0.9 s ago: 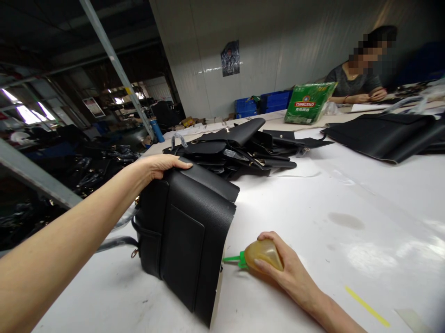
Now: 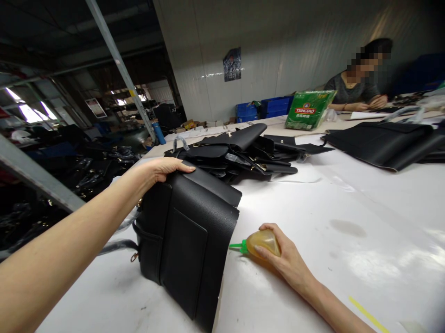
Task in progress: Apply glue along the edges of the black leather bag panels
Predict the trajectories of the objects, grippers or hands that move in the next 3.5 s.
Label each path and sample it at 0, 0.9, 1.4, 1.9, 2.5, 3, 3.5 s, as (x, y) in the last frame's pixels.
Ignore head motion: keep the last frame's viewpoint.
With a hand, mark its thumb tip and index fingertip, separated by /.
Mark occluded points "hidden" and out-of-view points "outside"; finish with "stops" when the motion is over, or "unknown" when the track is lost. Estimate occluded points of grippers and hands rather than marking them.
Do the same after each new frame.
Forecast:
glue bottle with green nozzle: (261, 246) (265, 279) (264, 281) (264, 286) (263, 279) (266, 285) (269, 274)
right hand: (259, 245)/(261, 233) (260, 278)/(261, 259) (258, 281)/(260, 264) (258, 287)/(260, 268) (259, 281)/(260, 262) (261, 282)/(263, 263) (265, 271)/(267, 256)

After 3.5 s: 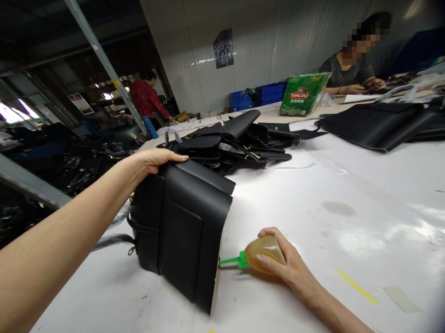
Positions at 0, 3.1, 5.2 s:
black leather bag panel with gold clasp: (181, 229) hidden (176, 240)
glue bottle with green nozzle: (263, 256) (272, 206) (268, 233)
right hand: (259, 254)/(262, 240) (269, 200)/(272, 195) (265, 228)/(269, 218)

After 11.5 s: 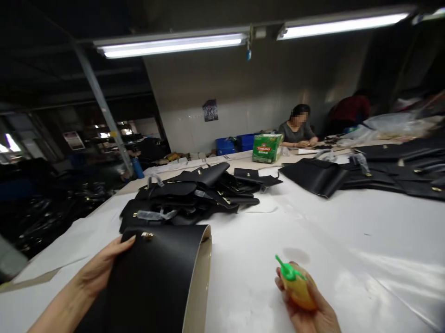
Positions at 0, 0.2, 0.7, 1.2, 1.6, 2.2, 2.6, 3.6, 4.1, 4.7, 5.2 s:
black leather bag panel with gold clasp: (154, 282) (145, 292) (144, 287) (151, 282) (151, 284) (149, 289) (148, 293) (142, 311) (138, 315) (139, 312) (139, 309)
glue bottle with green nozzle: (299, 288) (295, 293) (240, 271) (230, 268) (226, 279) (225, 276) (226, 288) (226, 304) (228, 300) (228, 303) (226, 288)
left hand: (136, 244)/(140, 235) (136, 245)/(140, 236) (138, 242)/(143, 236) (142, 242)/(149, 234) (143, 245)/(149, 237) (141, 246)/(147, 237) (139, 249)/(145, 241) (133, 272)/(141, 258) stops
right hand: (300, 281)/(292, 268) (302, 284)/(294, 274) (236, 266)/(244, 256) (225, 262)/(233, 253) (222, 270)/(229, 261) (220, 276)/(228, 266) (221, 289)/(228, 275) (220, 307)/(226, 289) (225, 303)/(230, 286) (224, 298)/(229, 281) (221, 288)/(228, 273)

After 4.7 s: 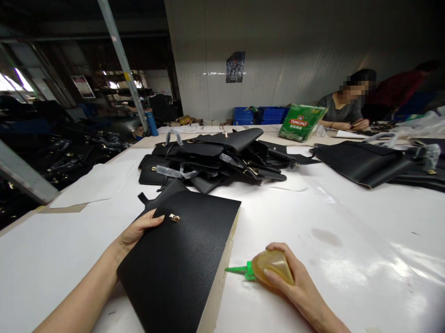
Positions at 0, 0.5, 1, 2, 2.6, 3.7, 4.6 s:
black leather bag panel with gold clasp: (178, 257) (178, 255) (176, 260) (175, 272) (176, 270) (177, 270) (176, 265)
glue bottle with green nozzle: (270, 269) (270, 256) (266, 267) (259, 332) (261, 308) (264, 319) (267, 301)
left hand: (168, 222)/(174, 211) (168, 221)/(174, 209) (166, 222)/(173, 211) (164, 235)/(170, 224) stops
right hand: (268, 265)/(269, 249) (266, 256)/(270, 242) (262, 267)/(266, 252) (257, 321)/(258, 296) (258, 301)/(260, 280) (261, 315)/(261, 292) (264, 293)/(266, 273)

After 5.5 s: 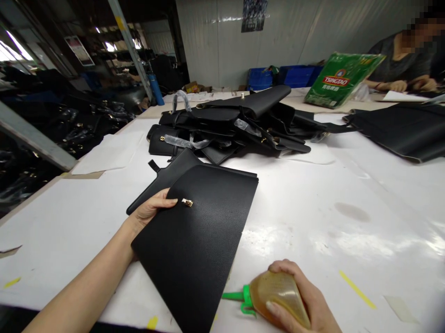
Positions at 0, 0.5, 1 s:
glue bottle with green nozzle: (276, 300) (276, 315) (281, 318)
right hand: (273, 296)/(274, 274) (273, 310)/(274, 285) (275, 313)/(276, 287)

